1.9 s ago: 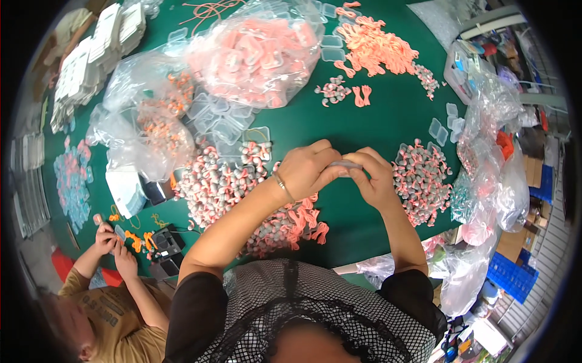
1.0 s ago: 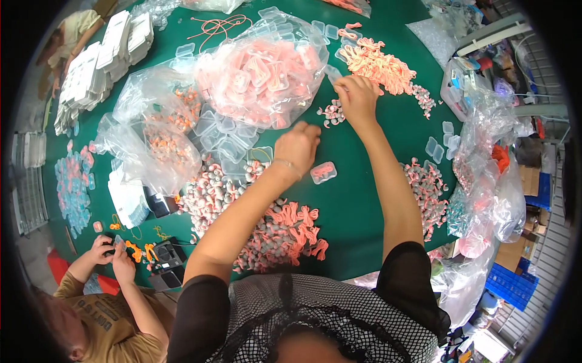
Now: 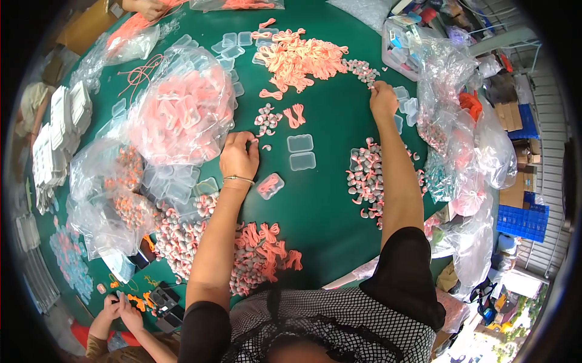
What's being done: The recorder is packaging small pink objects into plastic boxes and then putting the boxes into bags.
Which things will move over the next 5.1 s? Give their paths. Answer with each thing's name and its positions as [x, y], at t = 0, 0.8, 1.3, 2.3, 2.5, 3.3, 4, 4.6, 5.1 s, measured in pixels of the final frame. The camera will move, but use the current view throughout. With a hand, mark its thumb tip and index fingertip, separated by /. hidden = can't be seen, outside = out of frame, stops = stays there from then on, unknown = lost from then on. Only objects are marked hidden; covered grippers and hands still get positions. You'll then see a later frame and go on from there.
clear plastic box: [301, 152] [301, 152] [301, 152] [301, 152] [301, 152] [304, 156] [316, 162] [305, 171] [286, 169]
clear plastic box: [398, 123] [398, 123] [398, 123] [398, 123] [398, 123] [398, 123] [398, 123] [391, 119] [341, 128]
pink cord bundle: [299, 113] [299, 113] [299, 113] [299, 113] [301, 111] [307, 160] hidden hidden hidden
gray and pink earplug: [372, 86] [352, 82] [310, 162] [311, 164] [311, 164] hidden hidden hidden hidden
left hand: [253, 141]/[251, 136] [298, 161]/[299, 159] [300, 162]/[301, 158] [301, 167]/[301, 161] [300, 162]/[299, 159] [303, 170]/[301, 150] [310, 163]/[309, 150] [297, 180]/[301, 162] [282, 172]/[289, 160]
right hand: [373, 90]/[376, 85] [355, 84]/[354, 79] [312, 163]/[313, 160] [312, 125]/[314, 122] [304, 115]/[308, 111] [320, 153]/[318, 144] [321, 165]/[321, 151] [386, 126]/[397, 107] [342, 132]/[343, 126]

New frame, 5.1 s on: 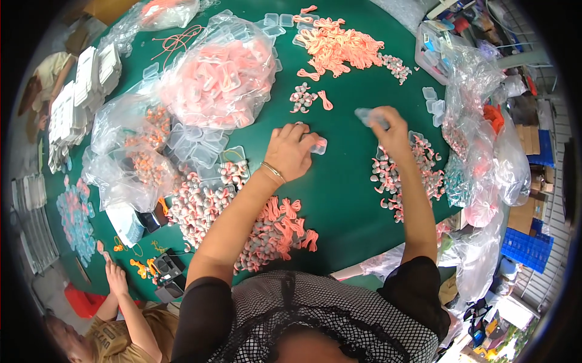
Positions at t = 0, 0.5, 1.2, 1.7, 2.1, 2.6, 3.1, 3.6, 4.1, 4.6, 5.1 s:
clear plastic box: [371, 117] [344, 136] [344, 136] [344, 136] [344, 136] [344, 136] [344, 136] [344, 136] [342, 141] [334, 138] [333, 143]
pink cord bundle: hidden hidden hidden hidden hidden hidden [352, 132] [341, 142] hidden hidden hidden
gray and pink earplug: [301, 121] [301, 119] [318, 126] [331, 132] [344, 149] hidden hidden hidden hidden hidden hidden
gray and pink earplug: hidden hidden [402, 77] [367, 120] [350, 149] [342, 148] [342, 148] hidden hidden hidden hidden
left hand: [309, 151]/[318, 140] [305, 126]/[302, 123] [296, 128]/[299, 124] [327, 132]/[327, 127] [342, 148]/[340, 146] [336, 157]/[340, 135] [333, 155]/[335, 134] [332, 155]/[335, 133] [335, 145]/[337, 130] [327, 144]/[327, 133] [326, 151]/[327, 142]
right hand: [371, 121]/[372, 115] [376, 128]/[365, 122] [398, 80]/[401, 78] [368, 122]/[369, 118] [353, 151]/[355, 148] [346, 73]/[348, 66] [356, 135]/[357, 131] [356, 125]/[352, 115] [342, 153]/[342, 133] [338, 126]/[334, 115] [278, 74]/[268, 48]

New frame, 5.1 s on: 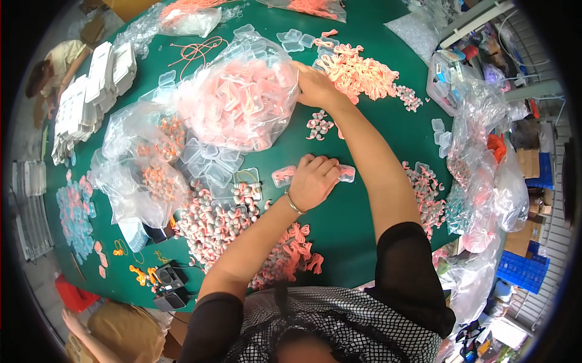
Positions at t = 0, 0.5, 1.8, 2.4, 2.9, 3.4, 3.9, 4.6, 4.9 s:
pink cord bundle: [341, 133] [341, 133] [341, 133] [341, 133] [341, 133] [341, 133] [341, 133] [358, 133] [353, 159]
gray and pink earplug: hidden hidden hidden hidden [409, 109] [385, 139] [359, 161] [359, 161] hidden
left hand: [336, 178]/[338, 170] [338, 180]/[340, 169] [340, 132]/[338, 129] [317, 136]/[318, 130] [321, 148]/[320, 144] [349, 160]/[346, 155] [351, 167]/[349, 155] [347, 170]/[349, 150] [348, 169]/[349, 149]
right hand: [294, 96]/[286, 69] [294, 99]/[283, 65] [350, 158]/[358, 152] [364, 148]/[369, 135] [406, 112]/[409, 109] [380, 142]/[384, 139] [366, 151]/[364, 149] [358, 136]/[360, 134] [359, 160]/[360, 156]

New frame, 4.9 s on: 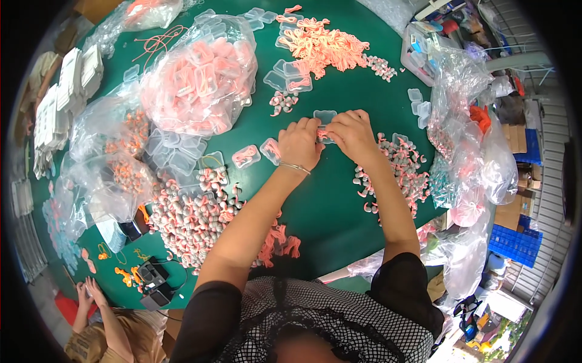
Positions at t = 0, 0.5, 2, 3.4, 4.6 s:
clear plastic box: [325, 125] [328, 131] [304, 143] stops
clear plastic box: [298, 76] [298, 76] [336, 118] [328, 121] [328, 121]
left hand: [320, 145]/[318, 124] [320, 147]/[321, 115] [280, 116]/[280, 109] [325, 132]/[324, 129] [322, 139]/[322, 118]
right hand: [331, 135]/[331, 130] [336, 126]/[336, 113] [335, 134]/[336, 126] [338, 132]/[339, 130] [308, 88]/[306, 82]

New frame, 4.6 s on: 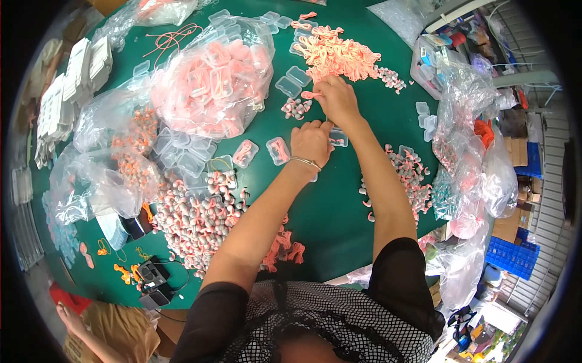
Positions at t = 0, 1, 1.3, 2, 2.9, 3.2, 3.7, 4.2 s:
clear plastic box: [337, 136] [336, 138] [334, 135] [328, 141] [323, 140] [323, 140] hidden hidden
clear plastic box: [293, 82] [293, 82] [293, 82] [285, 82] [345, 125] stops
pink cord bundle: [311, 94] [335, 137] hidden hidden hidden hidden hidden hidden
gray and pink earplug: hidden hidden hidden hidden hidden [308, 116] [342, 136] [344, 138]
gray and pink earplug: hidden hidden hidden hidden hidden [385, 86] [367, 114] [349, 138]
left hand: [328, 147]/[330, 127] [327, 146]/[329, 126] [332, 140]/[329, 131] [323, 154]/[324, 138] [278, 111]/[277, 109] [304, 115]/[303, 111] [340, 137]/[340, 135] [342, 142]/[341, 134]
right hand: [317, 95]/[316, 89] [343, 141]/[341, 130] [336, 143]/[336, 131] [287, 95]/[298, 71] [345, 145]/[345, 137] [383, 90]/[385, 88] [366, 118]/[369, 116] [355, 142]/[355, 140]

